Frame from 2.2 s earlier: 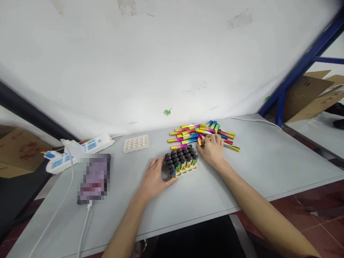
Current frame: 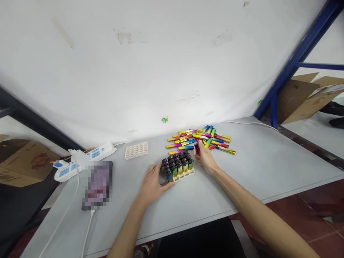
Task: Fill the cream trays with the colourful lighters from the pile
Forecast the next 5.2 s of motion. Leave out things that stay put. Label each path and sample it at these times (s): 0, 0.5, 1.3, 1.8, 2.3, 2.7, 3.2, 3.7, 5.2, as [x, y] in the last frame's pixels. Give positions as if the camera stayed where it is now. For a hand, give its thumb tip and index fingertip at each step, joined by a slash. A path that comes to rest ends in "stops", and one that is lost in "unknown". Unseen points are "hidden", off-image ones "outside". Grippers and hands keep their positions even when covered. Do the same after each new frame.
cream tray filled with lighters: [178, 168] [178, 168] [178, 168] [178, 168] [178, 172] stops
magenta and gold lighter: [197, 149] [199, 149] [198, 150] [196, 161] [176, 179] [174, 181] stops
magenta and gold lighter: [177, 153] [177, 153] [177, 153] [177, 153] [177, 153] [177, 153] [177, 153] [183, 150] [199, 149]
left hand: [172, 181]/[164, 163] [172, 181]/[165, 164] [173, 181]/[164, 163] [173, 181]/[165, 163] [174, 190]/[169, 168] [176, 189]/[168, 166] [176, 189]/[166, 161] stops
right hand: [198, 141]/[196, 153] [198, 142]/[201, 155] [199, 141]/[197, 155] [196, 162]/[198, 158] [177, 183]/[177, 177] [177, 180]/[181, 176] [185, 154]/[184, 151] [188, 153]/[189, 153] [198, 141]/[199, 154]

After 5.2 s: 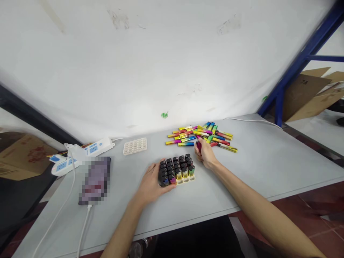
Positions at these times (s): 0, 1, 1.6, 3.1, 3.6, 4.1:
magenta and gold lighter: [199, 145] [199, 151] [177, 172] stops
red and gold lighter: hidden hidden hidden [193, 131] [199, 135] [197, 147]
right hand: [198, 138]/[199, 151] [201, 149]/[203, 148] [179, 175]/[181, 171] [190, 134]/[188, 131] [197, 127]/[198, 130] [192, 139]/[190, 140]

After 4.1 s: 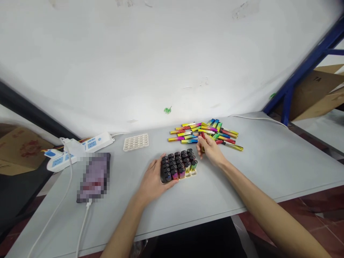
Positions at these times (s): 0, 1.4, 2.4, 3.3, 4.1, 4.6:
red and gold lighter: [202, 144] [202, 144] [203, 142] [188, 170] stops
green and gold lighter: [217, 134] [217, 134] [217, 134] [217, 134] [219, 135] [213, 142]
right hand: [198, 136]/[195, 137] [201, 134]/[205, 150] [206, 138]/[209, 136] [200, 157]/[197, 154] [219, 139]/[219, 135] [211, 137]/[205, 143]

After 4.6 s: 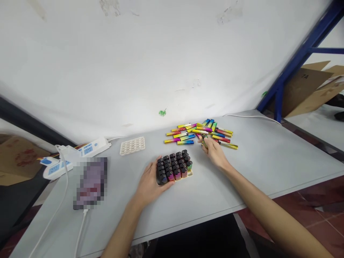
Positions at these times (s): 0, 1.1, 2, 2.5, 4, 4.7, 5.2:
green and gold lighter: [205, 143] [206, 146] [203, 156] [191, 169] stops
gold lighter: [230, 145] [230, 145] [230, 145] [230, 145] [206, 148] hidden hidden
right hand: [205, 138]/[200, 143] [206, 136]/[208, 151] [200, 152]/[202, 153] [193, 171]/[192, 167] [207, 137]/[202, 152] unknown

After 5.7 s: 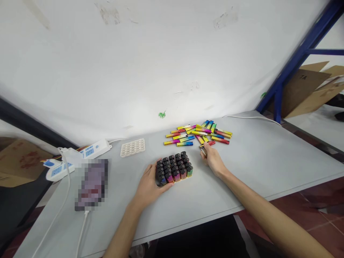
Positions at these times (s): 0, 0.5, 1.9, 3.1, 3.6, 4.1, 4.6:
cream tray filled with lighters: [174, 170] [174, 170] [133, 168] [128, 150] stops
cream slotted tray: [133, 148] [133, 148] [130, 149] [171, 163] [180, 168] [181, 169] [184, 170]
magenta and gold lighter: [169, 177] [169, 177] [127, 177] [123, 155] stops
magenta and gold lighter: [176, 175] [176, 175] [134, 174] [129, 153] stops
red and gold lighter: [183, 173] [183, 173] [140, 170] [134, 151] stops
green and gold lighter: [190, 171] [190, 171] [147, 166] [141, 148] stops
gold lighter: [204, 151] [200, 149] [145, 151] [190, 155] [167, 155] [168, 157] [169, 161]
left hand: [170, 181]/[162, 158] [171, 181]/[162, 158] [132, 179]/[110, 166] [128, 158]/[104, 152] [171, 177]/[176, 170] [173, 179]/[178, 174] [175, 181]/[178, 176]
right hand: [204, 142]/[207, 159] [199, 146]/[197, 151] [148, 153]/[146, 148] [189, 156]/[185, 158] [169, 152]/[164, 148] [169, 156]/[164, 153] [177, 153]/[175, 148]

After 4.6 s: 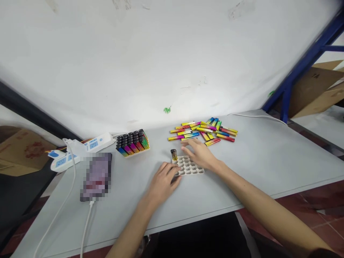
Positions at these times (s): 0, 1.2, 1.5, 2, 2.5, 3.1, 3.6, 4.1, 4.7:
gold lighter: [205, 136] [201, 139] [200, 140] [205, 143] [204, 143] [201, 142] [182, 150] [181, 155] [181, 155]
right hand: [182, 148]/[180, 143] [198, 135]/[198, 141] [201, 134]/[198, 146] [204, 133]/[208, 147] [204, 133]/[207, 148] [197, 139]/[195, 144] [184, 150]/[185, 145] [194, 142]/[192, 143] [207, 137]/[205, 136]

